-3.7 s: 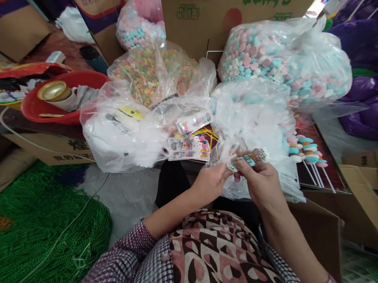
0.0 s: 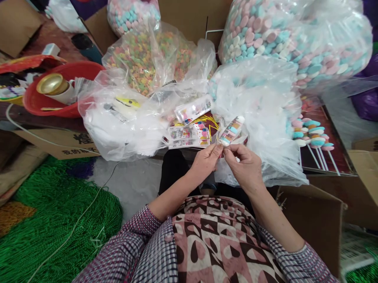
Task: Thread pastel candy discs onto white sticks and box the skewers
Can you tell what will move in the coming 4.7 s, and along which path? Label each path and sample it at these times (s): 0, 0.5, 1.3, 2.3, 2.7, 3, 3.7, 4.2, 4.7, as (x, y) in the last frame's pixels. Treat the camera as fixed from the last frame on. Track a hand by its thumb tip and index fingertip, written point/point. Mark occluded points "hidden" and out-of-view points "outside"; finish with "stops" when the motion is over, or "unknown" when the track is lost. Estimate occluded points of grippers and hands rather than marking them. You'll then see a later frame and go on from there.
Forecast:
candy skewer in printed wrapper: (231, 132) (227, 166) (219, 140) hidden hidden hidden hidden hidden hidden
gold twist tie: (223, 148) (236, 150) (224, 158) hidden hidden hidden hidden hidden hidden
clear printed candy wrapper: hidden hidden hidden (194, 134) (217, 135) (234, 153) (245, 162) (240, 151) (239, 145)
left hand: (224, 145)/(222, 155) (221, 144)/(237, 161) (225, 156)/(224, 154) (193, 128)/(191, 130) (212, 133)/(210, 136) (232, 153)/(230, 147) (240, 159)/(231, 166) (237, 150)/(232, 156) (234, 146)/(231, 152)
right hand: (227, 150)/(223, 152) (236, 142)/(232, 144) (227, 158)/(226, 162) (322, 202)/(316, 195) (256, 158)/(251, 150) (238, 149)/(238, 153) (255, 151)/(254, 170) (323, 144)/(307, 143) (329, 147)/(319, 150)

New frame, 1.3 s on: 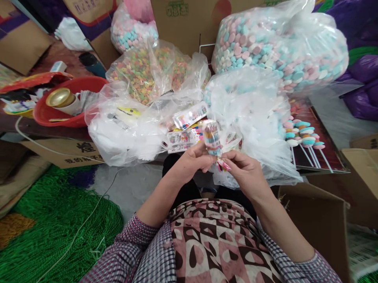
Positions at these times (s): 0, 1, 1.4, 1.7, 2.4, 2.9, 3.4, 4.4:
clear printed candy wrapper: hidden (192, 138) (212, 137) (228, 154) (239, 163) (235, 152) (233, 146) (281, 146)
pastel candy skewer on white stick: hidden hidden hidden hidden hidden hidden (313, 138) (367, 140)
left hand: (219, 157)/(219, 155) (191, 133)/(189, 135) (207, 136)/(206, 139) (226, 154)/(224, 148) (235, 160)/(228, 167) (231, 151)/(228, 157) (229, 147)/(226, 154) (296, 125)/(289, 130)
right hand: (222, 159)/(221, 163) (317, 199)/(312, 193) (249, 157)/(244, 150) (232, 149)/(232, 154) (247, 152)/(248, 170) (310, 142)/(297, 142) (320, 145)/(311, 148) (369, 164)/(349, 164)

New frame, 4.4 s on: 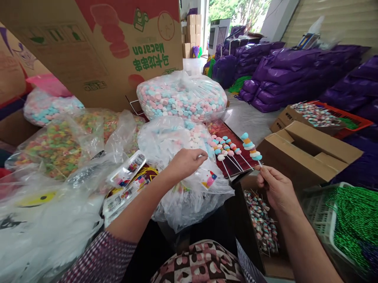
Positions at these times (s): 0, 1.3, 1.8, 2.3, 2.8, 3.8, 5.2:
clear printed candy wrapper: (206, 176) (203, 177) (191, 183) (190, 186) (189, 186) (172, 189) (186, 199)
pastel candy skewer on white stick: (251, 149) (216, 173) (206, 181) (206, 181) (205, 183) (197, 167) (179, 169)
left hand: (205, 157)/(207, 159) (198, 165)/(199, 169) (184, 175)/(190, 171) (185, 174)/(190, 173) (187, 178)/(190, 173) (160, 180)/(169, 177) (183, 203)/(184, 204)
right hand: (259, 167)/(255, 167) (239, 190)/(233, 190) (230, 196)/(225, 192) (229, 196)/(224, 192) (228, 199)/(224, 195) (208, 193)/(207, 191) (192, 190)/(192, 187)

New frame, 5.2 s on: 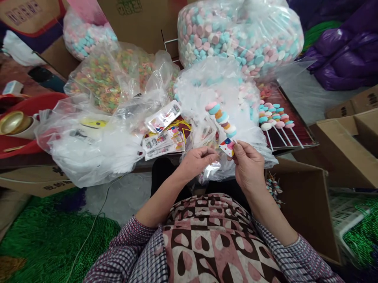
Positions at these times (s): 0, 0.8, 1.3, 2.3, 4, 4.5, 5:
clear printed candy wrapper: (222, 151) (223, 159) (224, 157) (210, 152) (205, 150) (204, 155) (195, 144)
pastel candy skewer on white stick: (222, 119) (220, 121) (226, 114) (249, 122) hidden (211, 151) (230, 156)
left hand: (220, 154)/(217, 156) (218, 156)/(211, 164) (222, 157)/(218, 161) (204, 143)/(204, 153) (197, 140)/(194, 152) (204, 148)/(200, 158) (184, 135)/(185, 153)
right hand: (234, 143)/(230, 142) (233, 144)/(232, 140) (235, 143)/(232, 139) (231, 150)/(234, 153) unknown

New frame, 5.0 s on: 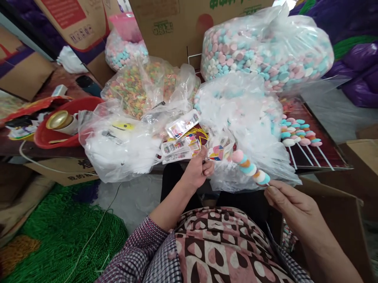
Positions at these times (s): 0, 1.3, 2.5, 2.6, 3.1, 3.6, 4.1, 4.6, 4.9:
clear printed candy wrapper: (215, 153) (228, 167) (226, 138) (226, 130) (225, 121) (211, 130) (215, 133) (209, 131) (208, 130)
pastel candy skewer on white stick: (250, 169) (242, 172) (233, 160) (232, 159) (231, 151) (223, 154) (223, 157) (221, 153) (221, 154)
left hand: (206, 143)/(204, 161) (226, 156)/(215, 167) (236, 149)/(236, 149) (238, 151)/(237, 143) (237, 154)/(244, 150) (223, 129)/(228, 134) (226, 141)/(229, 143) (235, 153)/(224, 136) (234, 151)/(226, 141)
right hand: (267, 189)/(261, 183) (268, 186)/(264, 183) (242, 174)/(234, 174) (241, 174)/(233, 175) (238, 171)/(230, 173) (232, 170)/(226, 175) (229, 175)/(228, 183) (233, 170)/(226, 175) (230, 173)/(224, 178)

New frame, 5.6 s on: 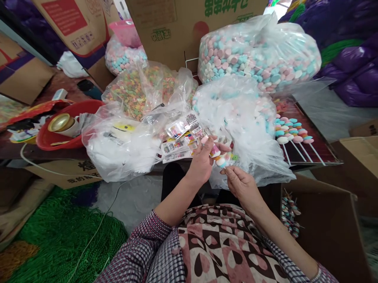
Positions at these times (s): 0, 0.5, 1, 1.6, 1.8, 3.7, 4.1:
clear printed candy wrapper: (202, 137) (205, 141) (200, 147) (212, 154) (215, 159) (213, 150) (214, 156)
pastel candy skewer on white stick: (215, 152) (215, 154) (207, 155) (216, 162) (216, 163) (213, 151) (214, 157)
left hand: (212, 136)/(217, 138) (218, 146)/(220, 144) (204, 136)/(209, 138) (220, 146)/(224, 149) (213, 142)/(216, 147) (219, 151)/(217, 148) (221, 150)/(220, 147)
right hand: (226, 167)/(222, 174) (224, 164)/(220, 171) (218, 167)/(213, 160) (216, 165)/(217, 173) (218, 169)/(211, 168) (221, 167)/(216, 161) (220, 168)/(213, 163)

